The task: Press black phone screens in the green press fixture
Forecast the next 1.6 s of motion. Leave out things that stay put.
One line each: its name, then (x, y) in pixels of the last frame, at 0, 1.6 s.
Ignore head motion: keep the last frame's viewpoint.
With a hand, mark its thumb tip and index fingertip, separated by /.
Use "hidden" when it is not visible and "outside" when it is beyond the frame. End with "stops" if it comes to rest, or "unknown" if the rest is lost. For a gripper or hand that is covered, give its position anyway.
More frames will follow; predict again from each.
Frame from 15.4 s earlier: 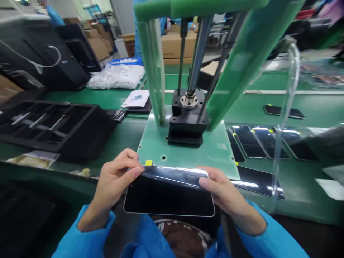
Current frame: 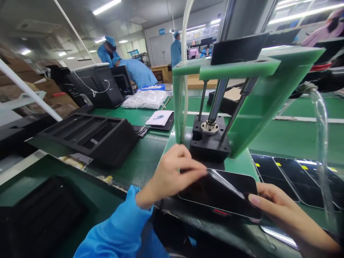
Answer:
black phone screen with yellow-tabbed film: (220, 193) (223, 186)
left hand: (207, 174)/(207, 172) (198, 165)/(197, 170)
right hand: (245, 198)/(242, 207) (261, 194)/(252, 203)

